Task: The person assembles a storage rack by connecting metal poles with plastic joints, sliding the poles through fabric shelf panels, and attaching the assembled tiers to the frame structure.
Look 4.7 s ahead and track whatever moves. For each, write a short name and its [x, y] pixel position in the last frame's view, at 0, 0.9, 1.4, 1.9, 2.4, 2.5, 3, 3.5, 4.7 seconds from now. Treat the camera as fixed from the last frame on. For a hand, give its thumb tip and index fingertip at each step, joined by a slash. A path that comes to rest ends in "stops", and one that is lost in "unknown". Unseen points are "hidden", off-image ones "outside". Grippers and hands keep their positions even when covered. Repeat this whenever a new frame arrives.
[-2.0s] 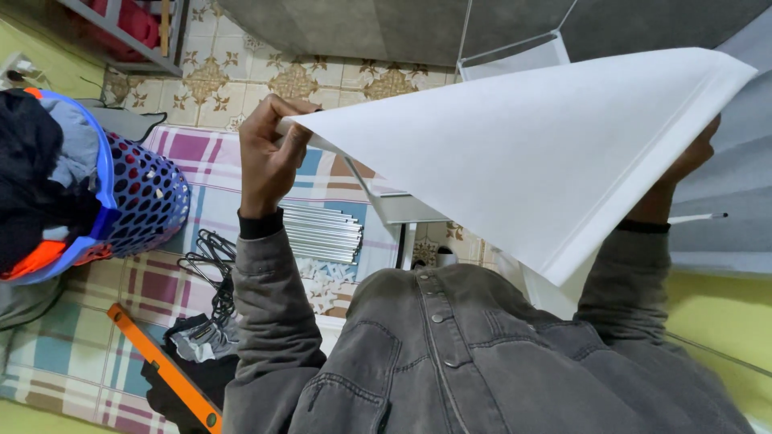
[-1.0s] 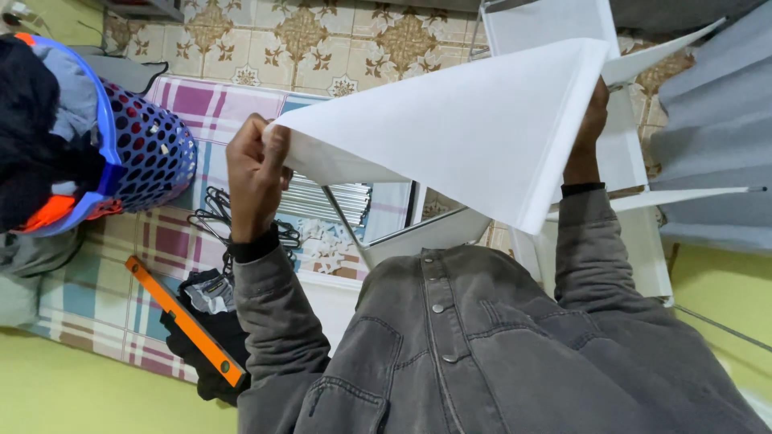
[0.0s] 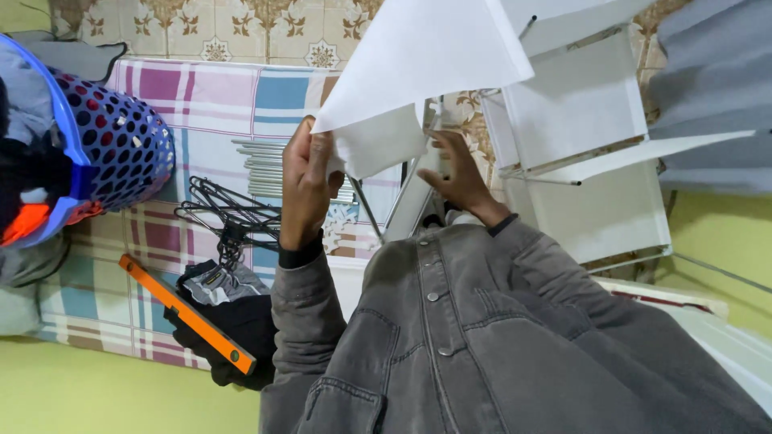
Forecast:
white fabric shelf panel: [416, 66] [427, 70] [501, 55] [507, 13] outside outside outside outside [519, 55]
metal pole frame section with fabric panel: [404, 205] [404, 205] [399, 213] [410, 206] [409, 203] [408, 200] [406, 202] [407, 202] [430, 215]
white plastic corner joint: hidden hidden [344, 161] hidden hidden hidden [380, 155] [379, 155] hidden
left hand: [320, 126]/[340, 136] [340, 132]/[352, 133] [372, 146]/[365, 132] [398, 144]/[392, 126] [404, 140]/[404, 129] [405, 141]/[405, 127] [409, 139]/[408, 127] [409, 138]/[406, 117] [391, 151]/[393, 148]
right hand: [421, 170]/[433, 133] [403, 167]/[409, 160] [405, 143]/[406, 137] [467, 39]/[466, 74] [438, 41]/[438, 67] [438, 39]/[440, 69] [436, 42]/[441, 79] [441, 47]/[445, 79] [382, 128]/[387, 131]

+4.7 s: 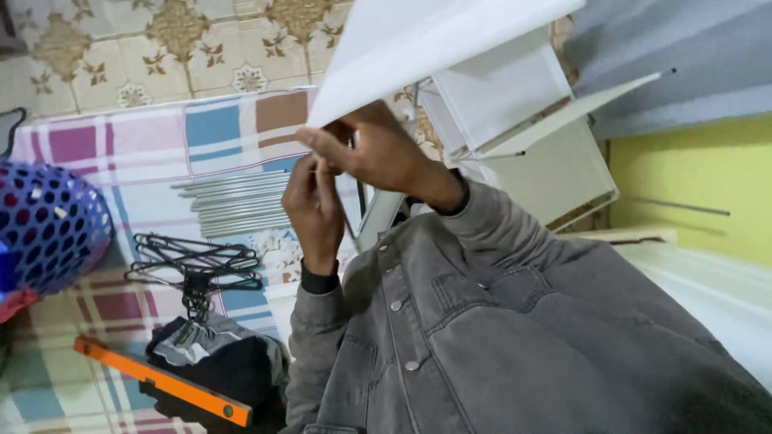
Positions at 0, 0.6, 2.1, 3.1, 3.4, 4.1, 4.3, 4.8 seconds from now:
white fabric shelf panel: [422, 42] [395, 73] [351, 36] [287, 23] [298, 25] [302, 19] [319, 25] outside
metal pole frame section with fabric panel: [376, 217] [374, 202] [382, 178] [375, 173] [381, 174] [382, 176] [385, 175] [388, 180]
left hand: [325, 162]/[328, 158] [288, 162]/[301, 169] [187, 142]/[201, 143] [168, 139]/[193, 144] [180, 142]/[198, 147] [217, 147]/[223, 141] [235, 148]/[239, 142] [265, 158]/[265, 153]
right hand: [305, 142]/[315, 143] [430, 134]/[428, 115] [436, 3]/outside outside outside outside outside outside/[432, 18]

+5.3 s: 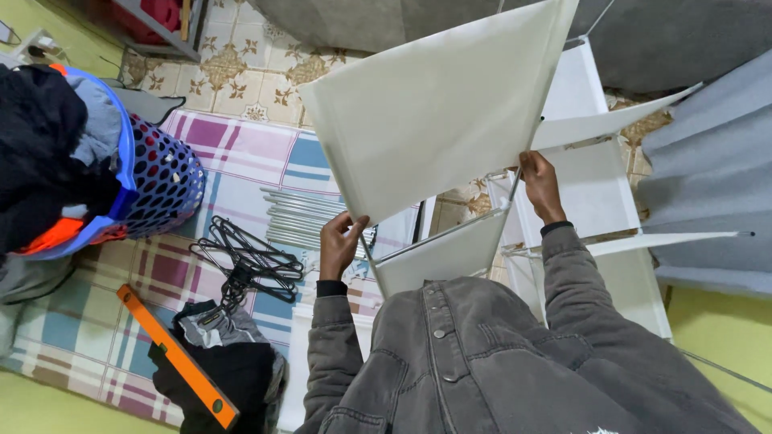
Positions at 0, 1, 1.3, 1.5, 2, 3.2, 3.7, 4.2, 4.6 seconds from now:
white fabric shelf panel: [434, 115] [445, 164] [442, 165] [440, 172] [426, 165] [499, 183] [452, 174] [428, 186] [456, 198]
metal pole frame section with fabric panel: [444, 253] [443, 260] [439, 258] [438, 255] [429, 250] [450, 249] [439, 228] [432, 227] [451, 229]
white plastic corner joint: hidden hidden hidden hidden hidden hidden hidden [385, 260] [401, 281]
left hand: [366, 218]/[365, 213] [378, 250]/[378, 246] [377, 250]/[375, 248] [370, 252]/[370, 248] [296, 238]/[350, 231] [370, 219]/[382, 219] [370, 215]/[382, 210] [369, 235]/[373, 222] [390, 257]/[394, 239]
right hand: [522, 153]/[514, 160] [515, 195]/[512, 201] [513, 194]/[508, 198] [518, 194]/[513, 196] [514, 183]/[512, 191] [530, 223]/[551, 207] [497, 247]/[509, 228] [402, 300]/[397, 282] [409, 303]/[403, 285]

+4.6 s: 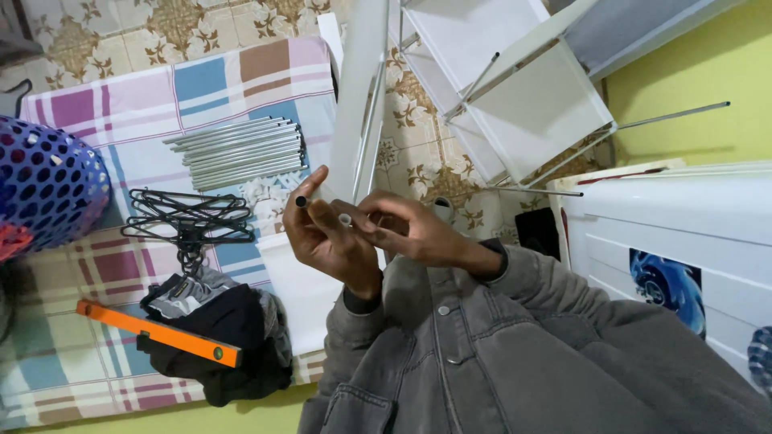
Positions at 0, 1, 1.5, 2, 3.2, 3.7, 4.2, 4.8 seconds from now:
white fabric shelf panel: [359, 96] [375, 91] [343, 94] [340, 51] [330, 147] [324, 105] [347, 97] [308, 97]
metal pole frame section with fabric panel: [372, 139] [389, 143] [359, 159] [340, 145] [325, 264] [313, 245] [327, 228] [324, 187]
white plastic corner joint: [345, 221] [360, 224] [402, 212] [425, 130] [205, 198] [231, 204] [248, 192] [269, 172]
left hand: [315, 207]/[312, 182] [337, 205]/[328, 179] [311, 175]/[302, 154] [329, 185]/[324, 167] [252, 213]/[234, 198] [259, 204]/[245, 191] [279, 201]/[263, 189] [290, 194]/[293, 179]
right hand: [366, 238]/[353, 218] [365, 238]/[360, 228] [409, 222]/[393, 192] [443, 127]/[420, 128] [230, 180]/[162, 196] [243, 181]/[189, 200] [271, 185]/[222, 173] [405, 95]/[400, 83]

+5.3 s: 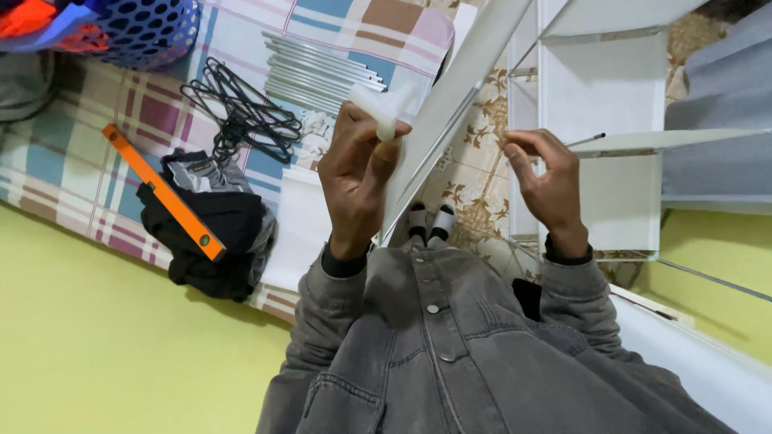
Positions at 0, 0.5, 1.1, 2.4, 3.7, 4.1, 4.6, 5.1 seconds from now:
white fabric shelf panel: [458, 84] [470, 90] [471, 152] [460, 175] [455, 166] [455, 163] [439, 156] [446, 165]
metal pole frame section with fabric panel: [428, 163] [471, 126] [438, 166] [437, 177] [434, 172] [430, 175] stops
white plastic corner joint: [384, 108] [434, 142] [460, 208] [462, 222] [456, 215] [454, 210] [442, 207] [444, 206]
left hand: [392, 148]/[403, 133] [450, 164]/[443, 153] [454, 215]/[459, 205] [463, 206]/[470, 211] [456, 203]/[462, 205] [451, 206]/[457, 208] [439, 215]/[448, 216] [439, 214]/[450, 215]
right hand: [506, 147]/[506, 137] [510, 170]/[510, 161] [461, 205]/[460, 204] [461, 216]/[461, 220] [457, 213]/[456, 217] [452, 209]/[453, 212] [443, 205]/[446, 207] [442, 203]/[444, 206]

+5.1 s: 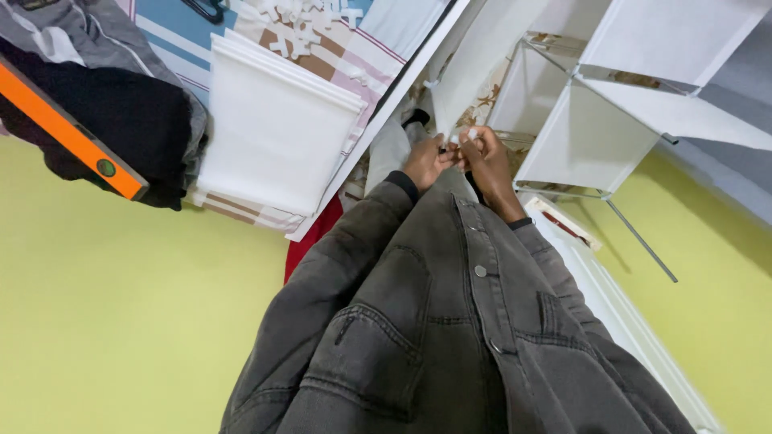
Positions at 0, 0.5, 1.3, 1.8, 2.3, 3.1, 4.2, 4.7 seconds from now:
white fabric shelf panel: [476, 66] [460, 79] [500, 10] stops
metal pole frame section with fabric panel: [444, 66] [435, 76] [462, 14] stops
white plastic corner joint: [463, 136] [472, 144] [469, 123] [470, 113] [465, 99] [483, 122] [420, 148] [435, 129]
silver metal pole: hidden hidden hidden hidden hidden outside [566, 163] [538, 194]
left hand: [444, 126]/[456, 131] [431, 125]/[436, 128] [388, 71]/[388, 78] outside outside [479, 96]/[473, 97] [395, 108]/[441, 129] [406, 126]/[422, 109]
right hand: [462, 134]/[461, 134] [473, 142]/[469, 139] [464, 124]/[461, 120] [467, 113]/[467, 110] [449, 94]/[451, 82] [471, 131]/[475, 116] [531, 152]/[543, 128] [494, 176]/[498, 152]

